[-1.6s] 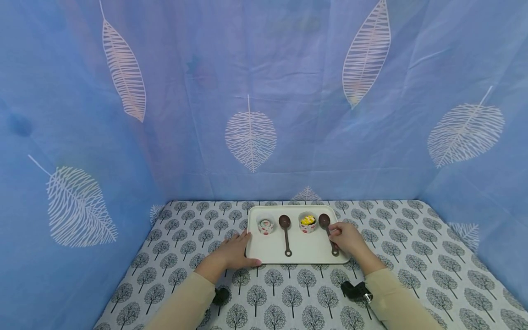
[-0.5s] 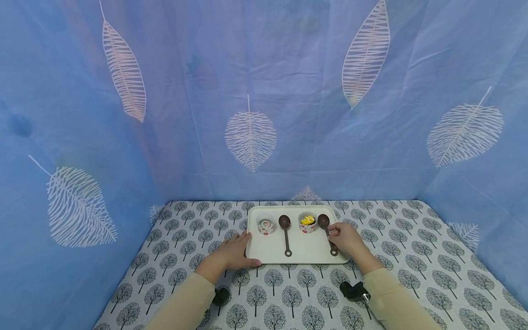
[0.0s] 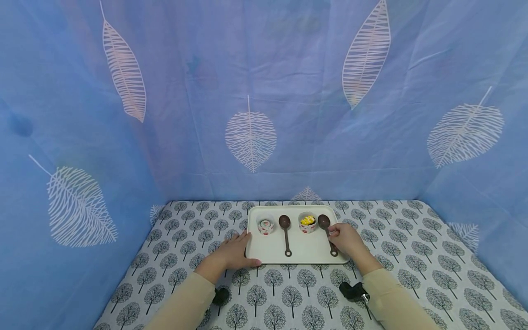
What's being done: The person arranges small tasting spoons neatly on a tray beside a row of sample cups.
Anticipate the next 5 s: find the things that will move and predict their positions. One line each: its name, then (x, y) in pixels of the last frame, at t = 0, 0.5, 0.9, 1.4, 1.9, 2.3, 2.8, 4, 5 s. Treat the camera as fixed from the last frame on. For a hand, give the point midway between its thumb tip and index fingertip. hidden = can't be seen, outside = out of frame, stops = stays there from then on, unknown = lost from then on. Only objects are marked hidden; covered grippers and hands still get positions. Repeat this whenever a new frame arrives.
right hand: (335, 234) (336, 234) (335, 234) (337, 234) (338, 233) (340, 233) (343, 234) (349, 237) (356, 237)

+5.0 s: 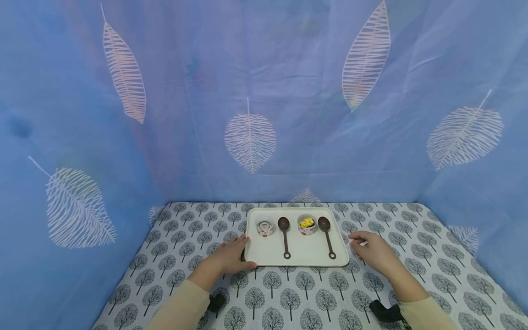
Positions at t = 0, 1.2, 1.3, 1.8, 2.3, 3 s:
right hand: (355, 239) (368, 239) (368, 236) (366, 225) (360, 215) (356, 208)

